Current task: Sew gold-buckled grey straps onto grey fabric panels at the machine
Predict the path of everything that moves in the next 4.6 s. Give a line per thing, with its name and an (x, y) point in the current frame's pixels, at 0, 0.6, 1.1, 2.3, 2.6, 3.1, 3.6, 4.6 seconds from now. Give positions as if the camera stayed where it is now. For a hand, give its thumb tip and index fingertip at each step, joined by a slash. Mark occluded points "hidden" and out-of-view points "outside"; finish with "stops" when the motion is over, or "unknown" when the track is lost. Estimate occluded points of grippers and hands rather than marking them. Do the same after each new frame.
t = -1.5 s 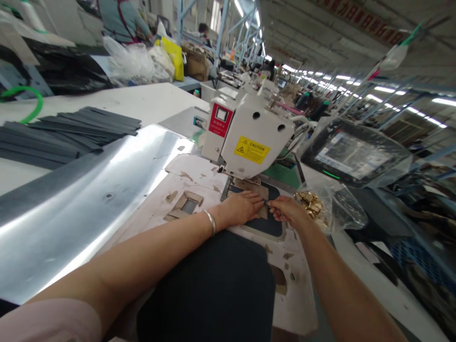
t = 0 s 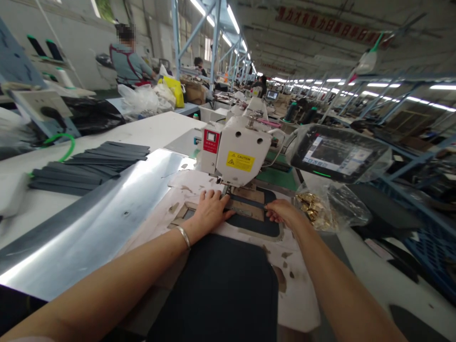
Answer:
grey fabric panel: (251, 211) (230, 206) (225, 201) (253, 208) (254, 212) (316, 255) hidden hidden
grey strap with gold buckle: (249, 201) (227, 196) (223, 192) (251, 198) (252, 200) (325, 251) hidden hidden
grey fabric panel: (221, 291) (221, 291) (221, 291) (221, 291) (221, 296) (220, 306) (233, 305) (252, 211)
left hand: (234, 211)/(229, 199) (213, 205)/(207, 194) (210, 199)/(204, 190) (226, 242)/(230, 225) (217, 270)/(228, 243) (226, 257)/(235, 249) (251, 247)/(247, 240) (248, 256)/(245, 232)
right hand: (265, 208)/(267, 208) (243, 201)/(244, 204) (238, 197)/(239, 198) (268, 206)/(271, 208) (269, 209)/(272, 210) (341, 257)/(353, 270) (389, 330)/(371, 302) unknown

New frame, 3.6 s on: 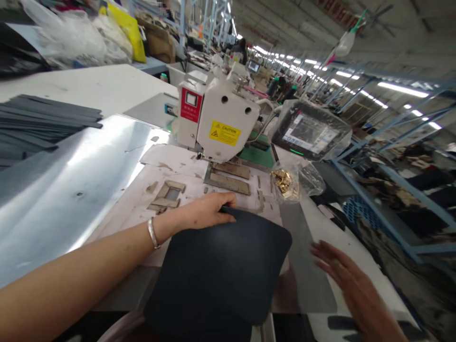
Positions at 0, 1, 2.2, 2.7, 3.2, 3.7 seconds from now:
grey fabric panel: (221, 269) (236, 187) stops
left hand: (234, 219)/(230, 213) (231, 227)/(227, 207) stops

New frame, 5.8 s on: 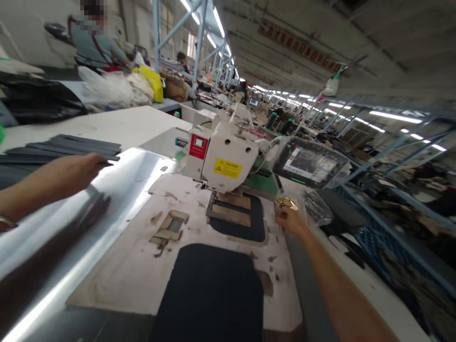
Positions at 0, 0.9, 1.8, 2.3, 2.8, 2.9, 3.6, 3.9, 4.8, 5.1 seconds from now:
grey fabric strap: (104, 161) (233, 212) (225, 228) (242, 210) (238, 210) (238, 210) (239, 210) (239, 210) (251, 217) (256, 228)
gold buckle: (280, 206) (251, 219) (248, 223) (251, 211) (246, 209) (247, 209) (249, 212) (249, 212) (274, 221) (276, 227)
left hand: (97, 169)/(102, 170) (239, 221)/(242, 218) (240, 228)/(243, 225) (243, 230)/(242, 210) (243, 229)/(237, 208) (243, 230)/(236, 208) (239, 226)/(237, 207) (239, 224)/(234, 205) (246, 226)/(245, 220) (249, 230)/(252, 230)
right hand: (278, 218)/(279, 218) (251, 221)/(249, 215) (244, 232)/(241, 219) (247, 210)/(255, 216) (242, 208)/(249, 211) (242, 208)/(249, 211) (245, 210)/(255, 215) (247, 213)/(254, 216) (273, 218)/(278, 225) (272, 225)/(278, 230)

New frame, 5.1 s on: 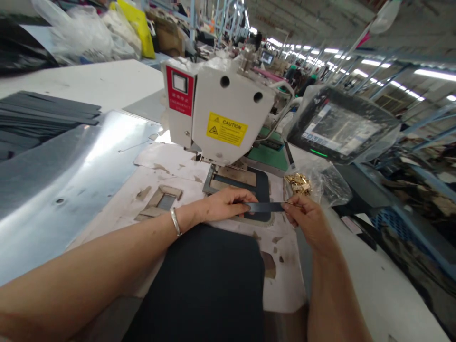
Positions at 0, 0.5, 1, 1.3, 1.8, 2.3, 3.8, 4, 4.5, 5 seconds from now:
left hand: (253, 211)/(257, 209) (256, 213)/(255, 213) (258, 212)/(252, 213) (257, 197)/(245, 213) (255, 212)/(259, 219) (260, 214)/(257, 222) (261, 211)/(256, 217) (262, 208)/(251, 214) (256, 209)/(255, 218) (253, 209)/(254, 218)

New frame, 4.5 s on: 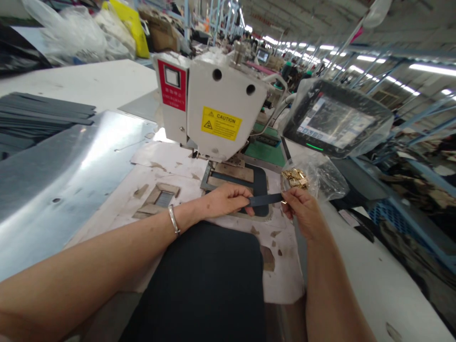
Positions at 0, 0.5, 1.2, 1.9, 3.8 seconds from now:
gold buckle: (284, 199) (283, 200) (284, 199) (295, 197) hidden
left hand: (253, 203)/(253, 212) (251, 204)/(251, 213) (249, 203)/(252, 211) (249, 200)/(250, 207) (246, 198)/(245, 204)
right hand: (282, 193)/(286, 202) (281, 193)/(286, 202) (283, 192)/(287, 201) (295, 189)/(299, 193) unknown

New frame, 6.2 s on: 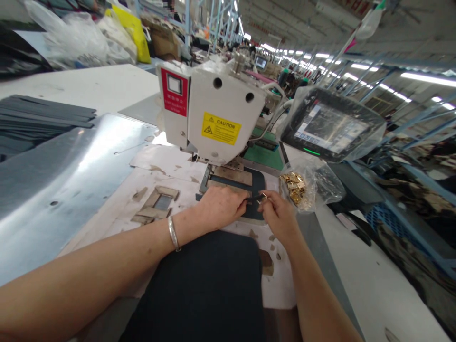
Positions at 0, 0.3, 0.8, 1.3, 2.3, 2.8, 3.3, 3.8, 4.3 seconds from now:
grey fabric strap: (249, 200) (246, 201) (247, 192) (243, 187) (241, 187) (239, 185) (242, 186) (242, 182) (250, 193)
gold buckle: (262, 199) (253, 204) (257, 191) (254, 188) (251, 189) (250, 187) (252, 188) (255, 183) (272, 192)
left hand: (244, 201)/(242, 200) (245, 204)/(242, 203) (247, 208)/(249, 186) (242, 202)/(238, 181) (241, 206)/(234, 182) (238, 203)/(227, 180) (235, 200)/(236, 182) (236, 189)/(238, 176) (249, 203)/(245, 197)
right hand: (264, 201)/(259, 195) (258, 206)/(250, 203) (254, 190)/(262, 196) (247, 183)/(256, 188) (246, 183)/(255, 187) (245, 184)/(254, 188) (251, 186)/(257, 189) (253, 181)/(258, 187) (271, 190)/(276, 198)

